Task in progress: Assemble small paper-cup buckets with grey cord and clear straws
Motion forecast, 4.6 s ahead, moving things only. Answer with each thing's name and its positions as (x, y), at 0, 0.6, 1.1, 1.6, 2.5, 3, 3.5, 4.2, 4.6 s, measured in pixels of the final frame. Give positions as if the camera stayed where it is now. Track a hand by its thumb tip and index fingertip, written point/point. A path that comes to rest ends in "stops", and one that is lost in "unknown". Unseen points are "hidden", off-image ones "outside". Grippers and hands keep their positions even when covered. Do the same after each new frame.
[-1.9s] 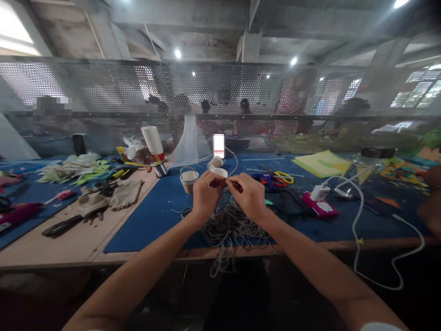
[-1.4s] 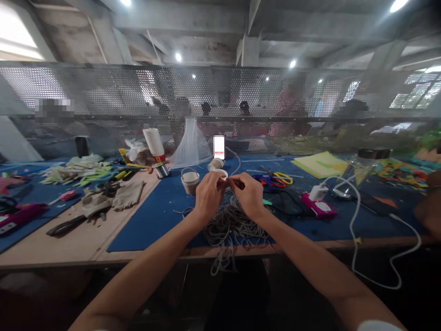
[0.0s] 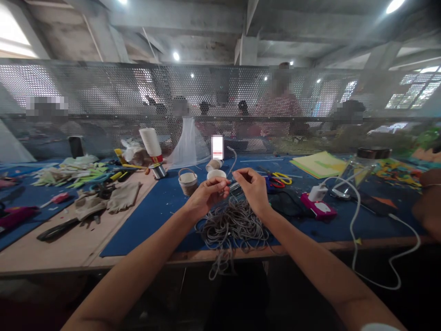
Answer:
short grey cord piece: (232, 168) (233, 170) (233, 173) (230, 176) (233, 172) (226, 184) (228, 185) (227, 182) (228, 181)
left hand: (227, 183)/(227, 183) (228, 182)/(227, 182) (225, 182)/(225, 181) (223, 184)/(226, 182) (231, 186)/(232, 182) (219, 173)/(221, 188) (226, 187)/(224, 191) (226, 184)/(227, 185) (225, 183)/(225, 185)
right hand: (236, 173)/(234, 175) (233, 178)/(231, 179) (231, 180)/(229, 181) (230, 179)/(229, 180) (234, 178)/(234, 179) (232, 185)/(232, 186) (235, 182)/(234, 180) stops

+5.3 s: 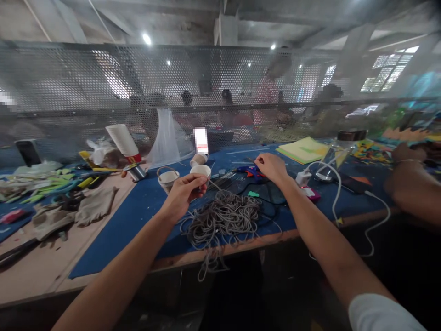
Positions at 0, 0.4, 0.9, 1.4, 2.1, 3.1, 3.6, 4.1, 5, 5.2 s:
blue hot glue gun: (254, 171) (252, 170) (247, 157) (239, 145) (244, 146) (213, 174) (215, 173) (212, 175) stops
short grey cord piece: (209, 178) (210, 181) (209, 181) (206, 176) (201, 176) (201, 174) stops
left hand: (207, 178)/(207, 181) (208, 178)/(209, 180) (207, 179)/(207, 179) (206, 178)/(206, 178) (200, 174)/(200, 174) stops
right hand: (258, 161)/(258, 162) (251, 171)/(260, 174) (253, 156)/(256, 167) (249, 151)/(249, 152) (251, 147)/(250, 147) (223, 182)/(226, 177) (224, 181)/(228, 178) (223, 184)/(228, 181) stops

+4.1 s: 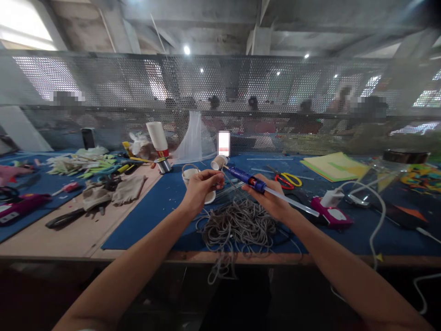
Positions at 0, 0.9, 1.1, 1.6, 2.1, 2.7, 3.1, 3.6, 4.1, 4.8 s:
blue hot glue gun: (247, 178) (246, 181) (246, 181) (247, 179) (248, 179) (246, 181) (248, 179) (248, 178) (261, 164) (288, 166)
right hand: (245, 189)/(250, 187) (244, 191)/(250, 188) (244, 191)/(250, 188) (245, 189)/(251, 187) (246, 188)/(252, 187) (245, 190)/(251, 189) (245, 189)/(252, 188) (246, 188)/(252, 187) (257, 175)/(259, 182) (281, 166)/(282, 173)

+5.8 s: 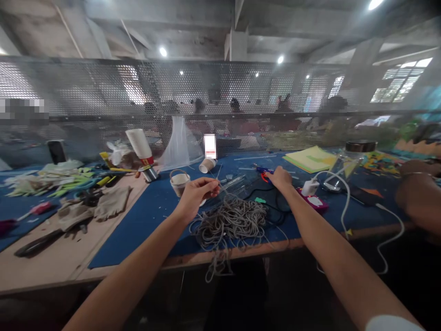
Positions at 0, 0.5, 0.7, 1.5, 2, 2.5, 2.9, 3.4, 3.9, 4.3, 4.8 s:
short grey cord piece: (218, 177) (218, 177) (218, 178) (222, 183) (227, 187) (222, 186) (223, 185) (226, 189) (222, 188) stops
left hand: (219, 183)/(219, 185) (218, 182)/(218, 182) (218, 182)/(218, 182) (221, 184)/(222, 188) (226, 195)/(227, 199) (220, 186)/(221, 189) (219, 183)/(219, 185) (225, 190)/(224, 193) (219, 190)/(222, 191) (217, 185)/(218, 187) (219, 184)/(219, 188)
right hand: (268, 173)/(277, 172) (225, 181)/(221, 178) (221, 183)/(222, 185) (226, 180)/(228, 184) (229, 182)/(230, 184) (227, 188)/(227, 189) (229, 187)/(229, 189) (229, 186)/(229, 186) (228, 189)/(228, 191) stops

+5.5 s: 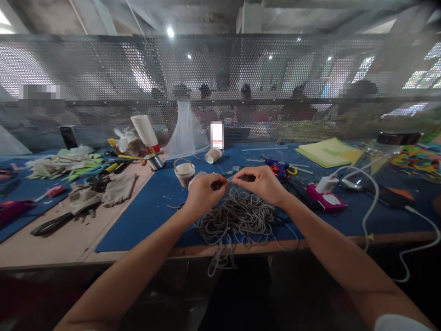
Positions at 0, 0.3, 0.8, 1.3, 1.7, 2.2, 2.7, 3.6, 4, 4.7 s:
left hand: (226, 185)/(228, 186) (224, 179)/(225, 182) (226, 177)/(226, 181) (229, 188)/(230, 190) (223, 182)/(225, 183) (223, 176)/(224, 178) (229, 183)/(228, 187) (223, 179)/(224, 181) (223, 176)/(223, 179) (229, 186)/(229, 189)

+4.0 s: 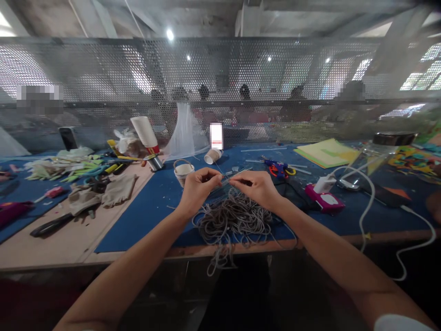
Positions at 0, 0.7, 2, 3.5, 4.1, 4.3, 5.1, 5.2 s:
left hand: (222, 176)/(223, 179) (228, 187)/(228, 189) (228, 182)/(226, 186) (227, 181)/(225, 185) (225, 187)/(227, 189) (222, 183)/(224, 184) (226, 181)/(224, 185) (227, 183)/(225, 187)

